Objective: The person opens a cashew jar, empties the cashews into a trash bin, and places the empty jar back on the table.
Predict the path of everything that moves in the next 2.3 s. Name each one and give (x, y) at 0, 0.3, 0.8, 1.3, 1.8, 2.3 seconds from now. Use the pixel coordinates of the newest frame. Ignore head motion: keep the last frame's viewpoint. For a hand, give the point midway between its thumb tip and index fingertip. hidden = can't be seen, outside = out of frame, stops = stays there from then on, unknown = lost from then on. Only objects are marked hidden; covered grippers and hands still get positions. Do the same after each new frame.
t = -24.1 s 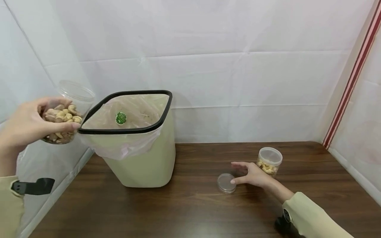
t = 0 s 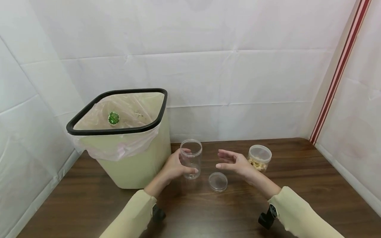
clear open plastic jar: (191, 159) (192, 161) (193, 164) stops
left hand: (190, 159) (192, 161) (192, 165) (192, 167) (190, 165) (186, 156)

